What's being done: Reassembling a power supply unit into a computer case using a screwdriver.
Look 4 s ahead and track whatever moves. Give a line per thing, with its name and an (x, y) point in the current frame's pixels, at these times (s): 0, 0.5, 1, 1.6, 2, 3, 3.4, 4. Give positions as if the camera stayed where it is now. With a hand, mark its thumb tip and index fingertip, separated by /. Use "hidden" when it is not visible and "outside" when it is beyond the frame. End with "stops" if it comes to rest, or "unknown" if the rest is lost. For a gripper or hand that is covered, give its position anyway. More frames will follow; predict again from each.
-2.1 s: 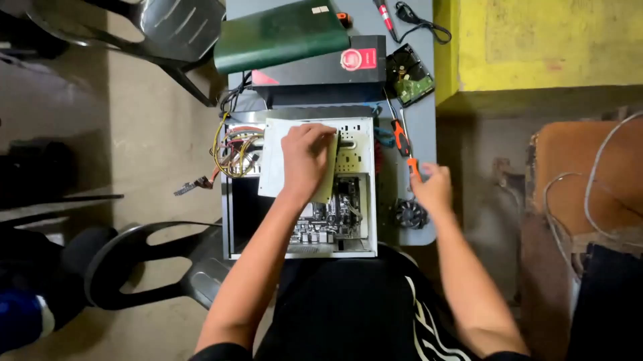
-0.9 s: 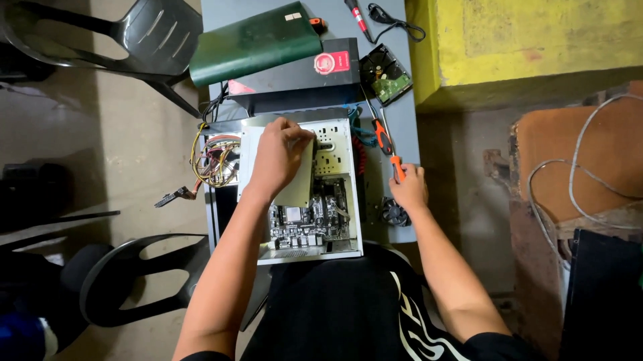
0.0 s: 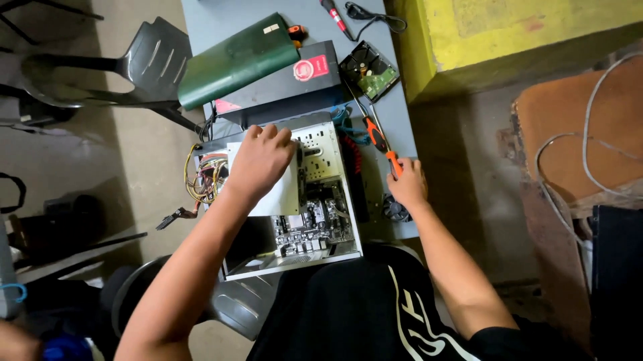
orange-handled screwdriver: (390, 151) (390, 153) (391, 153) (389, 154) (399, 160) (422, 154) (416, 161) (409, 165)
left hand: (282, 151)/(287, 151) (282, 147)/(283, 150) (292, 145)/(284, 147) (291, 148)/(286, 146) (293, 149)/(289, 145) (290, 145)/(289, 145) (290, 140)/(284, 138) (287, 144)/(292, 138)
right hand: (389, 176)/(398, 163) (390, 177)/(399, 164) (390, 178)/(398, 165) (390, 177)/(399, 163) (403, 180)/(410, 169) (429, 180)/(440, 167) (435, 177)/(455, 163) (432, 172)/(452, 154)

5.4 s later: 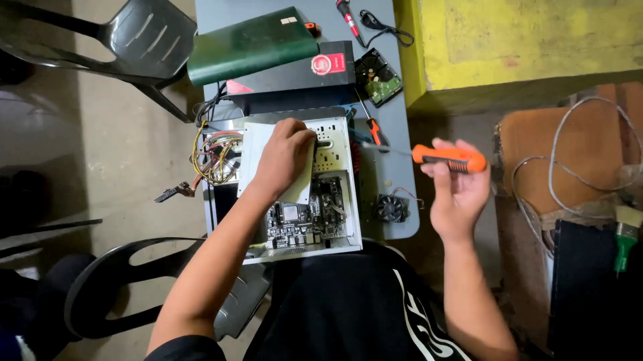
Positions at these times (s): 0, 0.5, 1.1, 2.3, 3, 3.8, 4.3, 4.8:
orange-handled screwdriver: (417, 153) (330, 134) (359, 130) (422, 209) (388, 280) (332, 270) (320, 237) (332, 247)
left hand: (310, 139)/(313, 138) (308, 141)/(312, 136) (304, 145)/(307, 135) (314, 183)/(258, 138) (274, 183)/(242, 142) unknown
right hand: (439, 165)/(460, 144) (361, 129)/(376, 90) (389, 128)/(409, 98) (436, 229)/(456, 225) (397, 318)/(407, 301) (353, 273)/(358, 264) (342, 229)/(348, 219) (359, 250)/(370, 238)

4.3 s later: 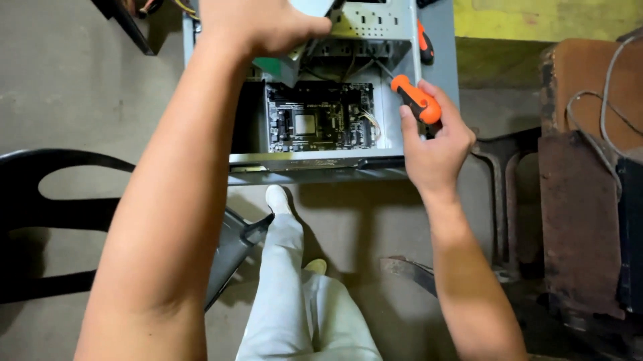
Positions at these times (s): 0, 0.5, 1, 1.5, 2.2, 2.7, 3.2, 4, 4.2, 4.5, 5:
silver power supply unit: hidden hidden outside outside outside outside outside (261, 22) (263, 20) (264, 14) (261, 10)
orange-handled screwdriver: (399, 84) (434, 85) (642, 91) (624, 63) outside (619, 127) outside stops
black and orange screwdriver: (422, 35) (422, 35) (422, 35) (422, 35) (422, 35) (422, 35) (422, 35) (411, 23) (420, 14) (436, 16) outside
right hand: (407, 107)/(424, 85) (451, 122)/(475, 97) outside outside outside (584, 138)/(591, 140) (428, 54)/(442, 35) (414, 55)/(426, 49) (426, 42)/(436, 43) (449, 39)/(443, 47) (490, 29)/(477, 35)

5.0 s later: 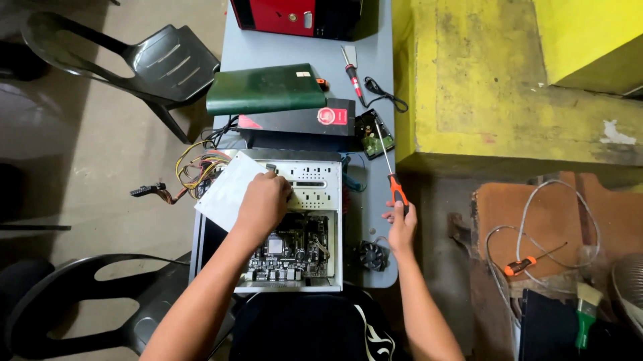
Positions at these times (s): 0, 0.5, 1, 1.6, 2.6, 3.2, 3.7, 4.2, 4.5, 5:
black and orange screwdriver: (393, 178) (409, 199) (400, 198) (406, 207) (386, 214) (373, 207) (329, 199) (325, 195) (317, 190) (286, 185)
left hand: (284, 193)/(285, 193) (281, 196)/(283, 195) (282, 197)/(285, 198) (285, 199)/(290, 198) (286, 194)/(291, 194) (288, 192)/(289, 189) (288, 196)/(280, 177) (288, 195)/(280, 174) (289, 193)/(283, 177) (291, 189)/(291, 184)
right hand: (401, 203)/(397, 200) (435, 212)/(436, 203) (450, 214)/(442, 198) (464, 227)/(456, 210) (447, 232)/(431, 210) (424, 226)/(418, 202) (355, 207)/(357, 188) (349, 201)/(351, 184) (331, 195)/(342, 166) (291, 175)/(282, 154)

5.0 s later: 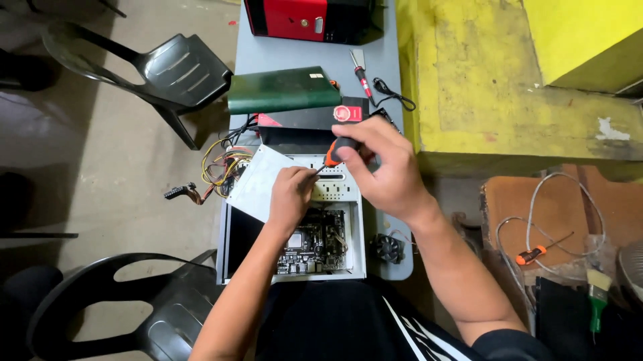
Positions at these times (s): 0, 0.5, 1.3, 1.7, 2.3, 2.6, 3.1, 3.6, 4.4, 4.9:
black and orange screwdriver: (330, 161) (325, 147) (332, 144) (341, 143) (354, 146) (351, 147) (349, 144) (353, 141) (348, 147) (355, 144)
left hand: (315, 178)/(316, 174) (316, 178)/(316, 174) (302, 175)/(316, 166) (310, 186)/(317, 168) (316, 181)/(315, 175) stops
right hand: (341, 148)/(332, 129) (312, 147)/(314, 129) (345, 126)/(339, 104) (361, 116)/(359, 96) (382, 124)/(382, 105) (382, 124)/(382, 105) (380, 119)/(380, 102) (384, 113)/(385, 97) (370, 128)/(378, 112) (388, 118)/(391, 104)

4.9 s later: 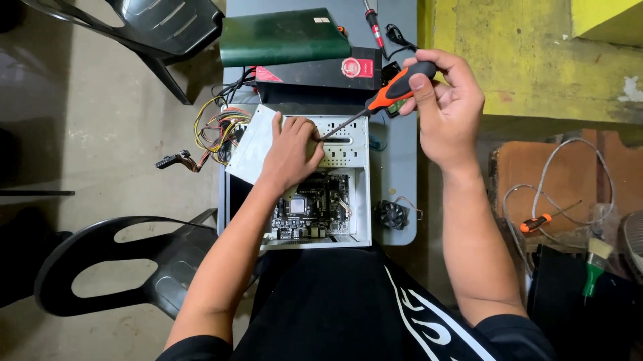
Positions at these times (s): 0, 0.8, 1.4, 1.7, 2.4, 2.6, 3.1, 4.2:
black and orange screwdriver: (372, 107) (351, 124) (338, 128) (348, 124) (354, 120) (354, 123) stops
right hand: (415, 76)/(419, 59) (386, 112)/(378, 92) (361, 122)/(357, 98) (377, 114)/(378, 89) (386, 112)/(387, 86) (386, 117)/(383, 91) (379, 118)/(383, 95) (379, 119)/(384, 96)

